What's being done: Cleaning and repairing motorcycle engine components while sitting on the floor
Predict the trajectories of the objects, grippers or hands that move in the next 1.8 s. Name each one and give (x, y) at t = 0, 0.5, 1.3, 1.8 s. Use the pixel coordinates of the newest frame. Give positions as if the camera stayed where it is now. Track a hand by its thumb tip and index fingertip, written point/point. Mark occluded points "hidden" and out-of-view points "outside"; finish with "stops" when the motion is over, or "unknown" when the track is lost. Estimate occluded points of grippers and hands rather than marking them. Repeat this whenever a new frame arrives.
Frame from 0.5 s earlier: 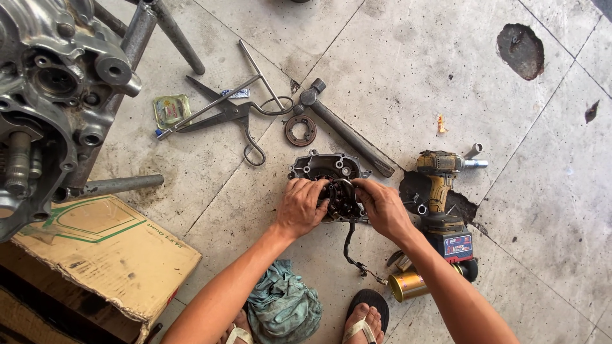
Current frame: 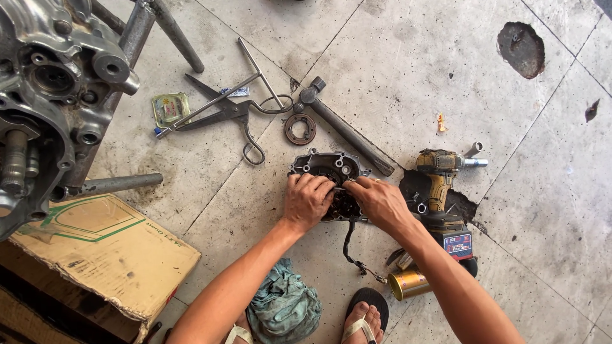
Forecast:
metal-shaft screwdriver: hidden (345, 174) (346, 171) (348, 208)
right hand: (352, 190)/(348, 187) (350, 169)/(353, 154) (359, 161)/(356, 151) (358, 241)/(353, 223)

